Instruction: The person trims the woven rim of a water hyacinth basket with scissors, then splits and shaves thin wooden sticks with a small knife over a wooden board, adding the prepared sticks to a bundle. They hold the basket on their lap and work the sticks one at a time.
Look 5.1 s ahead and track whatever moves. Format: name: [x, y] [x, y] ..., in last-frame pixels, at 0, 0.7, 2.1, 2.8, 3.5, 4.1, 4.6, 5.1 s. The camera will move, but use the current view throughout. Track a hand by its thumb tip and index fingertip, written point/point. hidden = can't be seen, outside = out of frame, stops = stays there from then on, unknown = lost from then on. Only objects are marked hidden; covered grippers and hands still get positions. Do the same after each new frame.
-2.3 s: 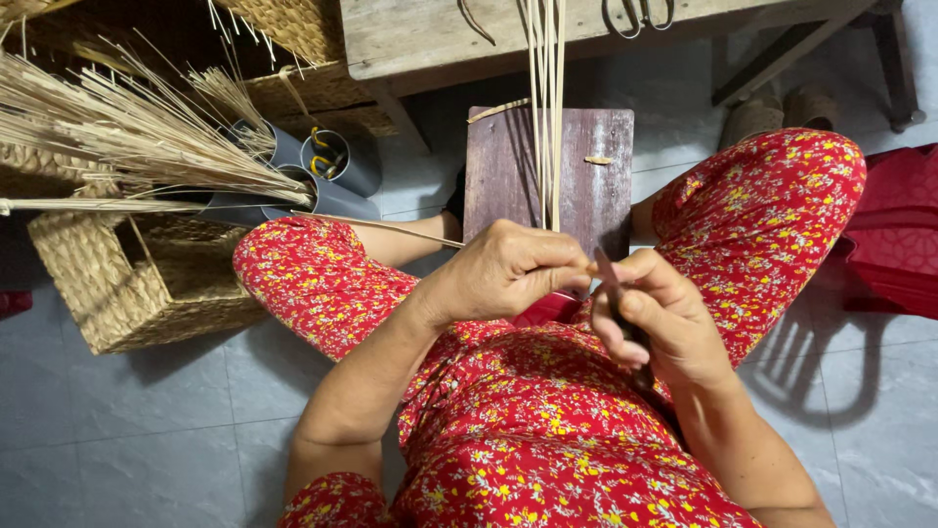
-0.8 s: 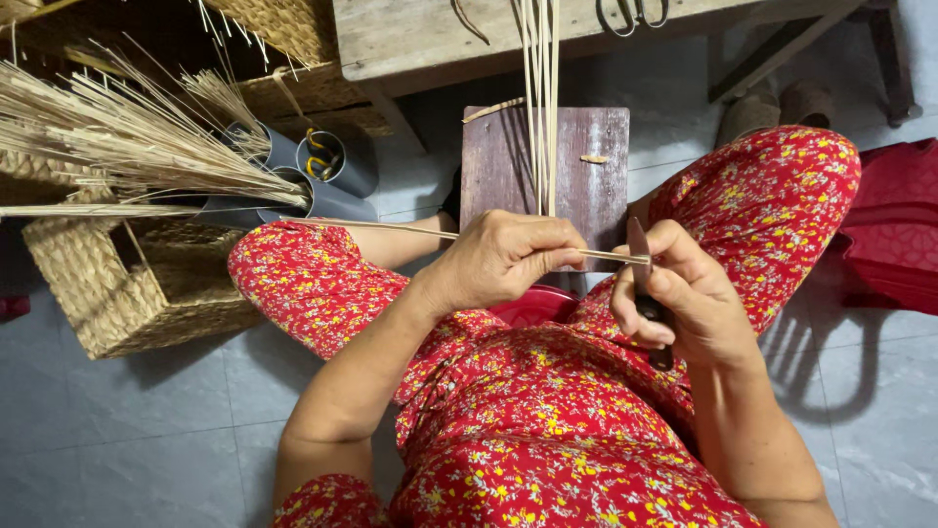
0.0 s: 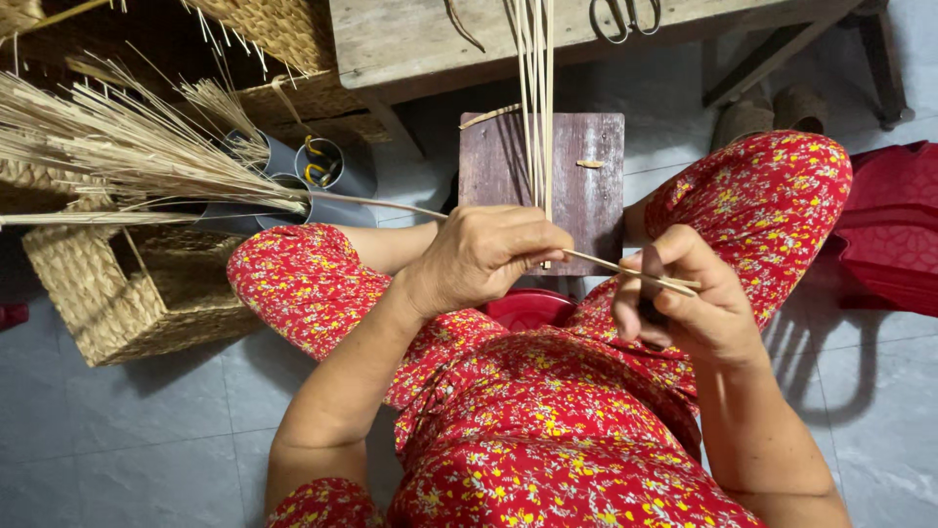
small black-handled knife: [651, 289] [601, 288] [568, 253] [588, 171] [569, 188] [590, 151] [581, 156] [572, 149]
long flat wooden stick: [491, 229] [465, 237] [590, 157] [571, 173] [548, 192] [523, 241] [521, 235] [490, 277]
left hand: [555, 257]/[563, 246] [533, 266]/[541, 258] [535, 284]/[539, 305] [509, 318]/[500, 343] [534, 229]/[536, 251] [484, 309]/[487, 332] [550, 189]/[559, 212] [512, 240]/[514, 263]
right hand: [672, 292]/[643, 268] [613, 283]/[592, 268] [558, 256]/[580, 238] [583, 179]/[601, 169] [563, 196]/[576, 182] [582, 152]/[598, 147] [574, 164]/[590, 155] [567, 148]/[579, 145]

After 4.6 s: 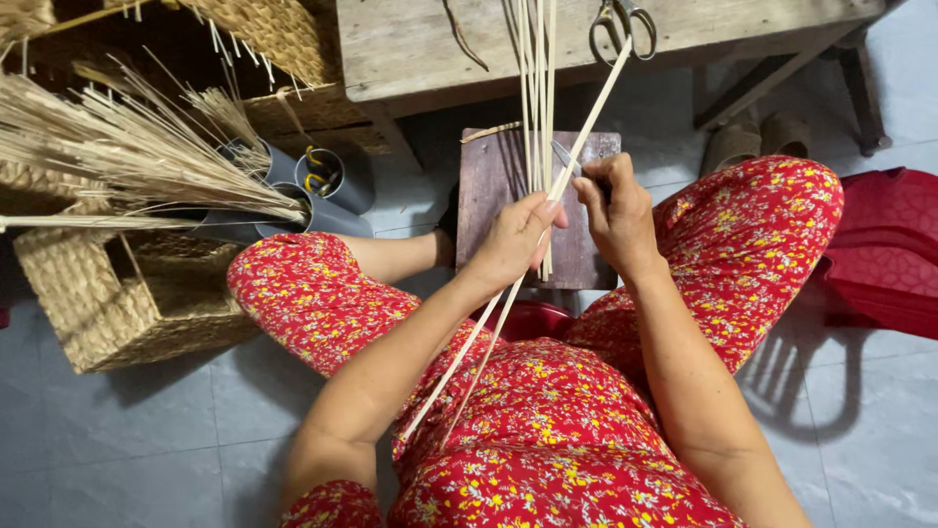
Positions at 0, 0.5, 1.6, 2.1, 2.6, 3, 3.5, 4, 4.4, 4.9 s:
small black-handled knife: [585, 172] [575, 165] [617, 166] [519, 228] [531, 212] [566, 137] [613, 36] [668, 27] [521, 187] [547, 297]
long flat wooden stick: [525, 246] [493, 288] [450, 250] [478, 157] [422, 150] [447, 165] [456, 158] [447, 156] [453, 182] [521, 269]
thin pale wooden strip: hidden hidden hidden [498, 190] [513, 136] [491, 112] stops
left hand: [554, 203]/[562, 225] [516, 251]/[518, 274] [456, 239]/[469, 246] [485, 112]/[495, 109] [429, 133]/[432, 120] [450, 155]/[460, 149] [459, 153]/[468, 145] [447, 139]/[435, 114] [434, 137]/[419, 110] [431, 217]/[432, 196]
right hand: [578, 179]/[593, 171] [570, 164]/[582, 161] [607, 132]/[595, 132] [488, 224]/[489, 237] [503, 164]/[506, 171] [565, 99]/[570, 85] [603, 44]/[617, 28] [647, 29]/[665, 5] [538, 190]/[505, 164] [516, 281]/[501, 258]

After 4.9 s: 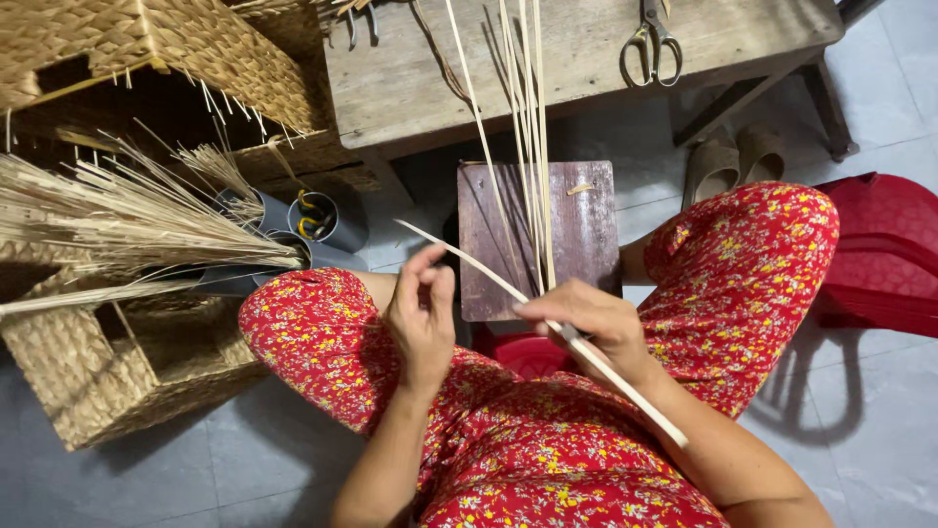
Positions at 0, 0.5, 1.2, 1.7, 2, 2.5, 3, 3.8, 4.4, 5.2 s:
small black-handled knife: [575, 345] [620, 358] [707, 383] [682, 389] [683, 390] [683, 388] [680, 389] [674, 387] [673, 385] [666, 379]
long flat wooden stick: [545, 318] [544, 289] [524, 285] [536, 287] [527, 293] [515, 296] [506, 298] [489, 307] [486, 312] [484, 313]
left hand: [448, 270]/[447, 249] [566, 295]/[559, 271] [615, 325]/[634, 309] [642, 332]/[645, 318] [637, 330]/[644, 320] [642, 327]/[646, 320] [640, 324]/[643, 317] [639, 331]/[639, 317] [640, 336]/[638, 327] [639, 333]/[635, 325]
right hand: [541, 330]/[524, 309] [535, 302]/[533, 308] [729, 394]/[700, 304] [701, 378]/[652, 319] [702, 369]/[642, 322] [703, 370]/[652, 321] [700, 366]/[648, 321] [693, 362]/[646, 328] [692, 364]/[651, 345] [681, 352]/[651, 345]

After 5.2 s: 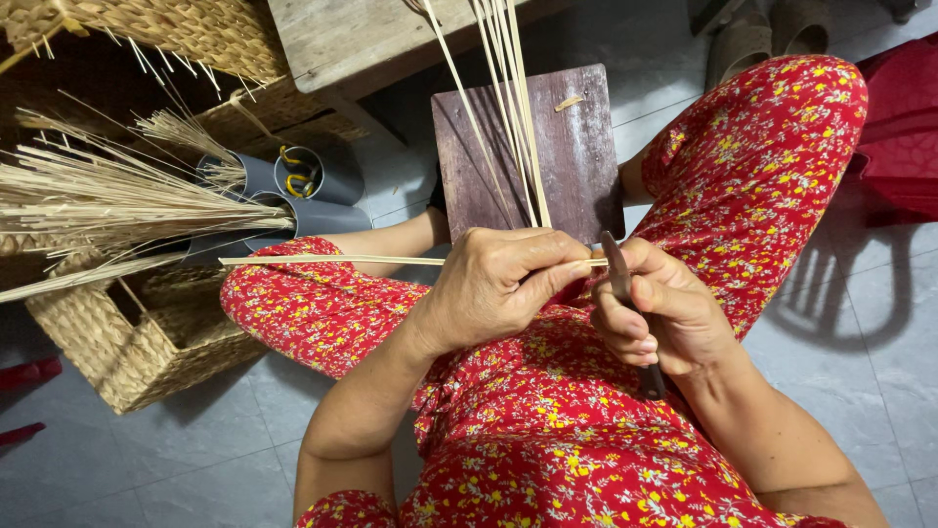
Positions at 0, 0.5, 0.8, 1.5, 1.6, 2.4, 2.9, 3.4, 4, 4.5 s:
small black-handled knife: [632, 312] [635, 308] [636, 305] [638, 301] [639, 299] [641, 299] [631, 294] [605, 282] [603, 312] [558, 283]
long flat wooden stick: [422, 261] [424, 259] [426, 259] [445, 251] [445, 251] [453, 247] [442, 255] [439, 255] [568, 191] [578, 167]
left hand: [587, 268]/[585, 258] [589, 263]/[587, 257] [595, 265]/[593, 257] [595, 270]/[596, 263] [587, 267]/[591, 257] [575, 267]/[571, 259] [562, 269]/[557, 264] [560, 264]/[554, 261] [542, 358]/[509, 316] [519, 308]/[527, 309]
right hand: [647, 281]/[616, 276] [651, 277]/[616, 271] [652, 274]/[625, 272] [651, 266]/[626, 269] [651, 269]/[629, 264] [652, 269]/[627, 255] [649, 281]/[628, 268] [615, 271]/[601, 257] [588, 326]/[606, 291] [538, 293]/[564, 267]

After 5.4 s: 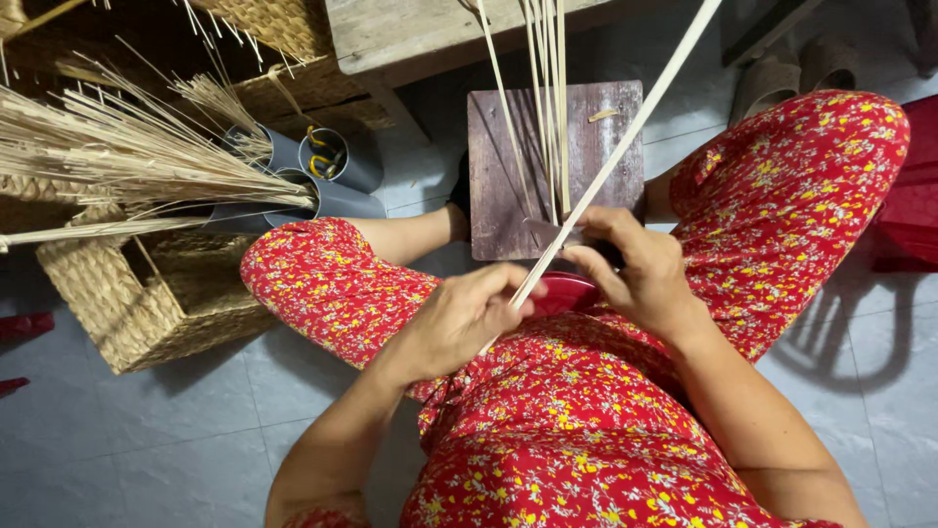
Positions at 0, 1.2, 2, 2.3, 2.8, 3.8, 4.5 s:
small black-handled knife: [583, 243] [645, 170] [685, 157] [735, 155] [536, 247] [520, 220] [556, 255]
long flat wooden stick: [601, 179] [608, 197] [561, 260] [488, 264] [457, 177] [444, 139] [211, 127]
thin wooden sliver: hidden hidden hidden hidden [492, 259] [510, 228] [495, 180]
left hand: [525, 304]/[530, 298] [524, 334]/[540, 318] [528, 308]/[540, 327] [480, 294]/[495, 306] [493, 140]/[498, 128] [419, 92]/[449, 58] [206, 145]/[233, 82]
right hand: [571, 250]/[584, 217] [639, 183]/[647, 132] [676, 147]/[674, 115] [754, 81]/[751, 60] [502, 227]/[497, 225] [507, 212]/[499, 209] [522, 226]/[510, 220]

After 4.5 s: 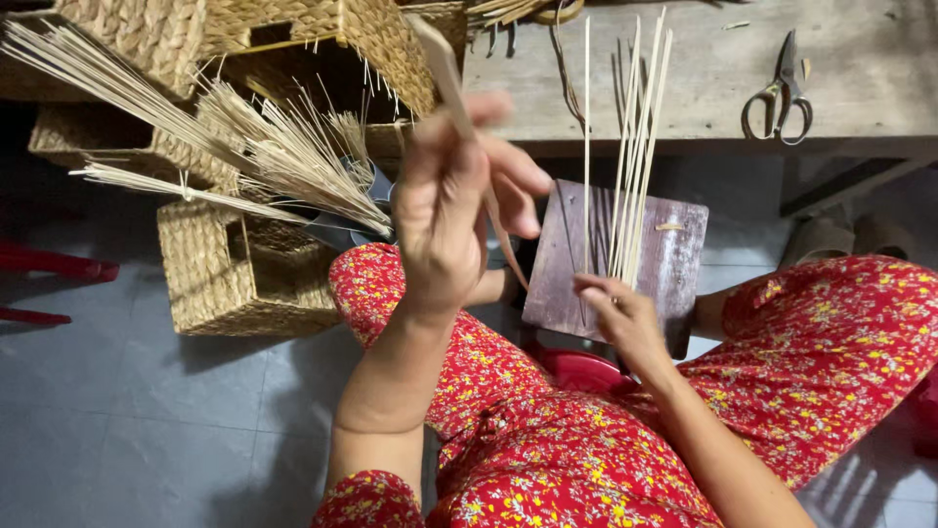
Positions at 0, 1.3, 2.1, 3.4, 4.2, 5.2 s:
small black-handled knife: [613, 330] [711, 359] [672, 324] [715, 69] stops
metal scissors: [783, 88] [783, 88] [783, 88] [786, 72] [724, 135] [703, 132]
long flat wooden stick: [472, 147] [579, 267] [564, 255] [543, 132] [561, 135] [571, 147]
thin wooden sliver: [572, 252] [596, 205] [596, 205] hidden hidden hidden
left hand: [466, 156]/[497, 125] [613, 285]/[618, 274] [647, 273]/[648, 256] [625, 137]/[629, 121] [643, 130]/[641, 120] [668, 147]/[660, 140]
right hand: [591, 295]/[579, 288] [768, 352]/[689, 298] [664, 338]/[666, 268] [753, 84]/[768, 48] [680, 209]/[712, 156] [658, 224]/[694, 177]

